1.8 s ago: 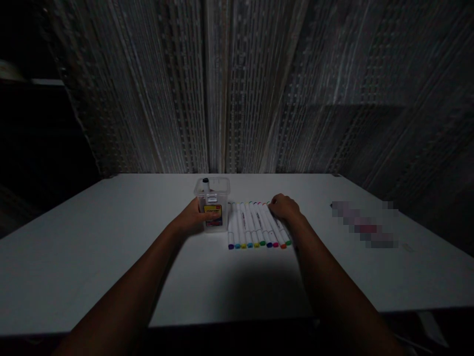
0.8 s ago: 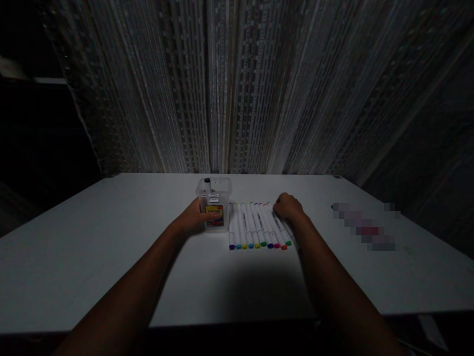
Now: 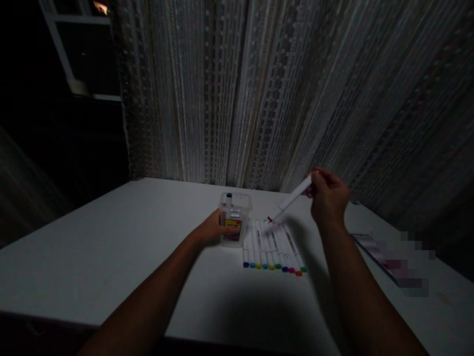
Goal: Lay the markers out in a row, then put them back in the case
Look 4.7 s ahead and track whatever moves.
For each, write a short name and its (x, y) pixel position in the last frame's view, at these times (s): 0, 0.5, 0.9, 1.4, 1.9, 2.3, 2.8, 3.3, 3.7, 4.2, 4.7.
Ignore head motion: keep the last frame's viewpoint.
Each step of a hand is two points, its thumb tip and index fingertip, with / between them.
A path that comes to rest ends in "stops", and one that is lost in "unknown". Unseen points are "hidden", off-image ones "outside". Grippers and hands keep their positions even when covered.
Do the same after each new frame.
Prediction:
white marker with red caps: (293, 197) (235, 203) (229, 213) (227, 218) stops
white marker with green caps: (272, 244) (272, 244) (272, 244) (272, 244) (272, 244) (272, 244) (280, 250) (276, 247) (275, 224) (240, 187) hidden
white marker with black caps: (228, 213) (227, 212) (229, 216) (241, 221) (241, 221) (241, 221) (241, 220) (241, 221) (242, 220) (241, 220) hidden
white marker with navy caps: (278, 247) (278, 247) (278, 247) (278, 247) (278, 247) (278, 247) (287, 256) (285, 257) (288, 257) (283, 253) (283, 253)
left hand: (240, 232)/(239, 221) (239, 231)/(238, 214) (238, 227)/(237, 205) (239, 221)/(232, 208) (239, 221)/(232, 204) (238, 223)/(233, 205) stops
right hand: (310, 171)/(311, 170) (233, 191)/(230, 191) (227, 195)/(222, 195) (253, 187)/(247, 188) (265, 225)/(264, 221) (269, 228)/(263, 222) (269, 230)/(263, 222) (268, 228)/(270, 228) (272, 207)/(274, 209) (245, 178)/(245, 163) (226, 201)/(227, 207)

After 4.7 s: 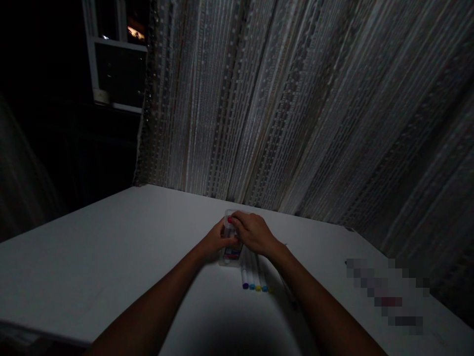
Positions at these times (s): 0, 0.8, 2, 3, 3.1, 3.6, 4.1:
left hand: (239, 241)/(238, 221) (238, 246)/(238, 224) (238, 246)/(240, 226) (242, 243)/(238, 229) stops
right hand: (231, 218)/(230, 224) (223, 239)/(228, 233) (219, 231)/(228, 231) (262, 243)/(261, 238) (261, 244)/(261, 241) (263, 247)/(260, 245) (265, 250)/(261, 242)

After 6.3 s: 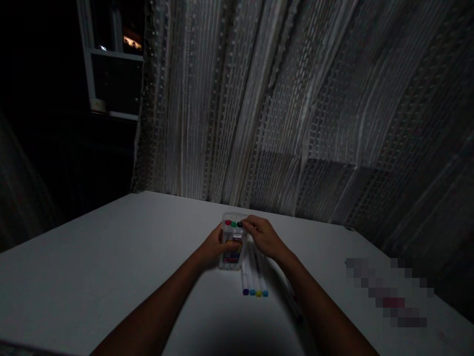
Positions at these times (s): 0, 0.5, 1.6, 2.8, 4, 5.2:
right hand: (243, 222)/(237, 229) (248, 218)/(241, 224) (270, 245)/(269, 245) (279, 247)/(282, 248) (278, 247)/(280, 248) (278, 248)/(279, 249)

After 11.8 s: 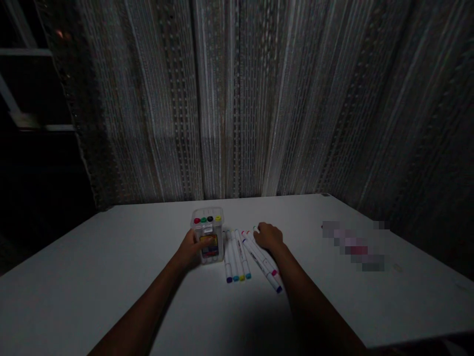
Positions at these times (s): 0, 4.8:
left hand: (213, 237)/(213, 230) (67, 202)/(71, 204)
right hand: (256, 231)/(259, 230) (246, 231)/(244, 226)

